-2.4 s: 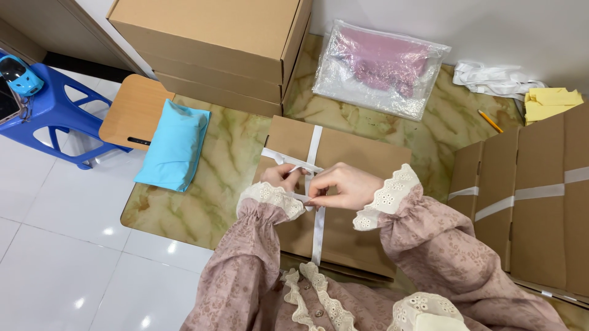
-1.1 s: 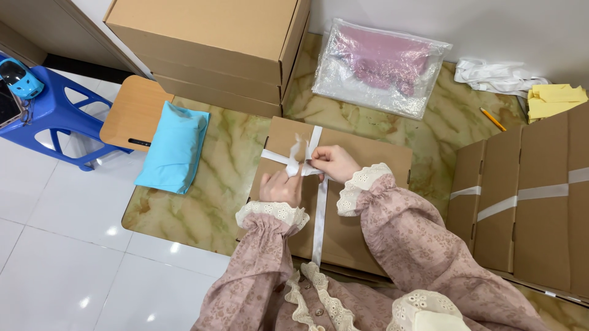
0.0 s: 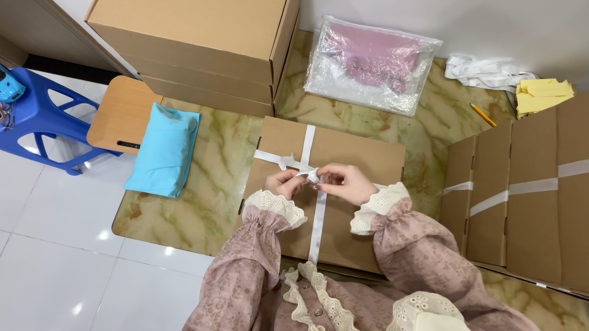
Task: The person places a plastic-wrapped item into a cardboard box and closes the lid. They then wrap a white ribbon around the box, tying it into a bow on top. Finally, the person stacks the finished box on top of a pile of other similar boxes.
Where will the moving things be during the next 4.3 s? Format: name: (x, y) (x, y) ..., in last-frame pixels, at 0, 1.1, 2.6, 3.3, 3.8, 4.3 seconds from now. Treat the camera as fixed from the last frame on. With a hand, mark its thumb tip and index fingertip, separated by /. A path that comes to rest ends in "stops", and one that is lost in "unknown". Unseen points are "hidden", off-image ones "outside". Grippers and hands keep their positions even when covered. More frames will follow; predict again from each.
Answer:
white ribbon: (313, 176) (323, 173) (316, 170) (321, 168) (321, 166) (325, 170)
left hand: (305, 177)/(305, 184) (281, 195)/(281, 204) (284, 171)/(291, 162) (267, 178)/(256, 150) (325, 183)/(322, 153) (325, 165)/(324, 174)
right hand: (320, 187)/(317, 179) (377, 150)/(379, 155) (314, 172)/(306, 167) (312, 170)/(314, 172) (318, 167)/(319, 167) (343, 159)/(340, 148)

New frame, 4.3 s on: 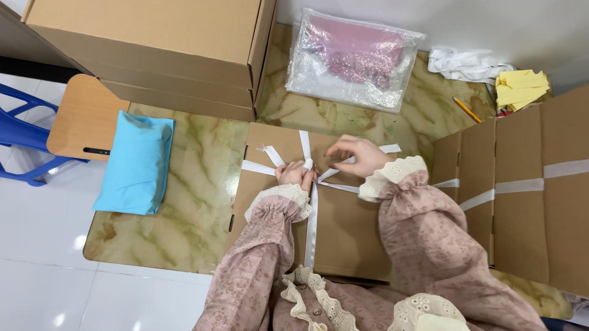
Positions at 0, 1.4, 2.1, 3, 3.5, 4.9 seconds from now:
left hand: (312, 171)/(312, 180) (316, 164)/(322, 177) (317, 161)/(325, 174) (303, 166)/(297, 181) (320, 167)/(320, 166) (312, 175)/(309, 174)
right hand: (332, 167)/(329, 156) (327, 154)/(325, 165) (320, 171)/(325, 179) (329, 166)/(329, 175) (323, 168)/(316, 174) (323, 168)/(319, 170)

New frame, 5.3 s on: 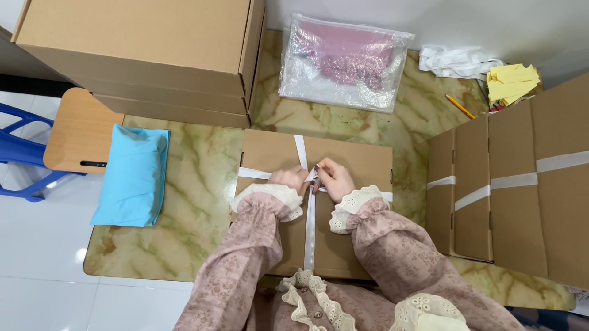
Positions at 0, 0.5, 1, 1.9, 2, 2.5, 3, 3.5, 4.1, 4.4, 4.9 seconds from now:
left hand: (307, 183)/(301, 182) (308, 181)/(311, 177) (314, 188)/(312, 187) (310, 181)/(303, 193) (309, 177)/(303, 193) (291, 178)/(294, 184) (288, 177)/(290, 181) (290, 171)/(291, 176) (259, 163)/(259, 150) (246, 196)/(222, 180) (253, 256)/(237, 221)
right hand: (315, 170)/(314, 175) (316, 177)/(313, 179) (309, 168)/(307, 166) (316, 185)/(321, 187) (318, 184)/(323, 188) (331, 187)/(335, 192) (338, 187)/(342, 193) (339, 183)/(341, 186) (372, 184)/(383, 170) (376, 210)/(411, 193) (367, 234)/(384, 217)

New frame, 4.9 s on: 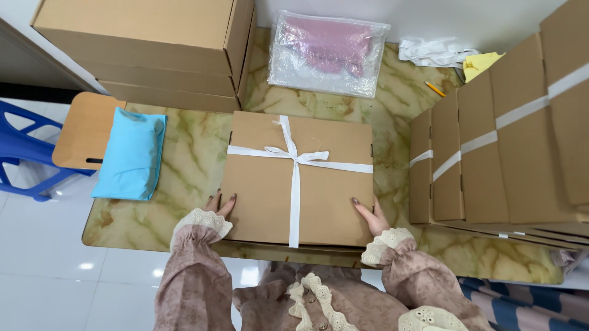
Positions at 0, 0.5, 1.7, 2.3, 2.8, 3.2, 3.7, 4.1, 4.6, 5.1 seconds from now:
brown cardboard box: (298, 178) (289, 205) (287, 302) hidden outside outside outside hidden outside hidden
white ribbon: (296, 159) (285, 184) (337, 233) hidden hidden outside hidden hidden outside hidden
left hand: (238, 222)/(224, 190) (218, 247)/(221, 215) (67, 312)/(82, 241) outside outside outside unknown
right hand: (345, 199)/(364, 187) (332, 235)/(355, 218) outside unknown

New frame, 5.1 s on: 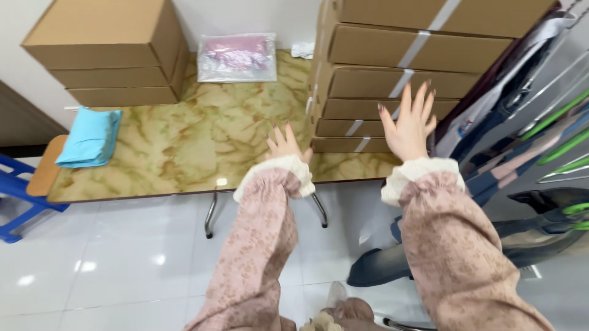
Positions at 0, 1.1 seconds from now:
left hand: (310, 151)/(286, 127) (202, 225)/(172, 213)
right hand: (380, 107)/(407, 83) (224, 206)/(243, 181)

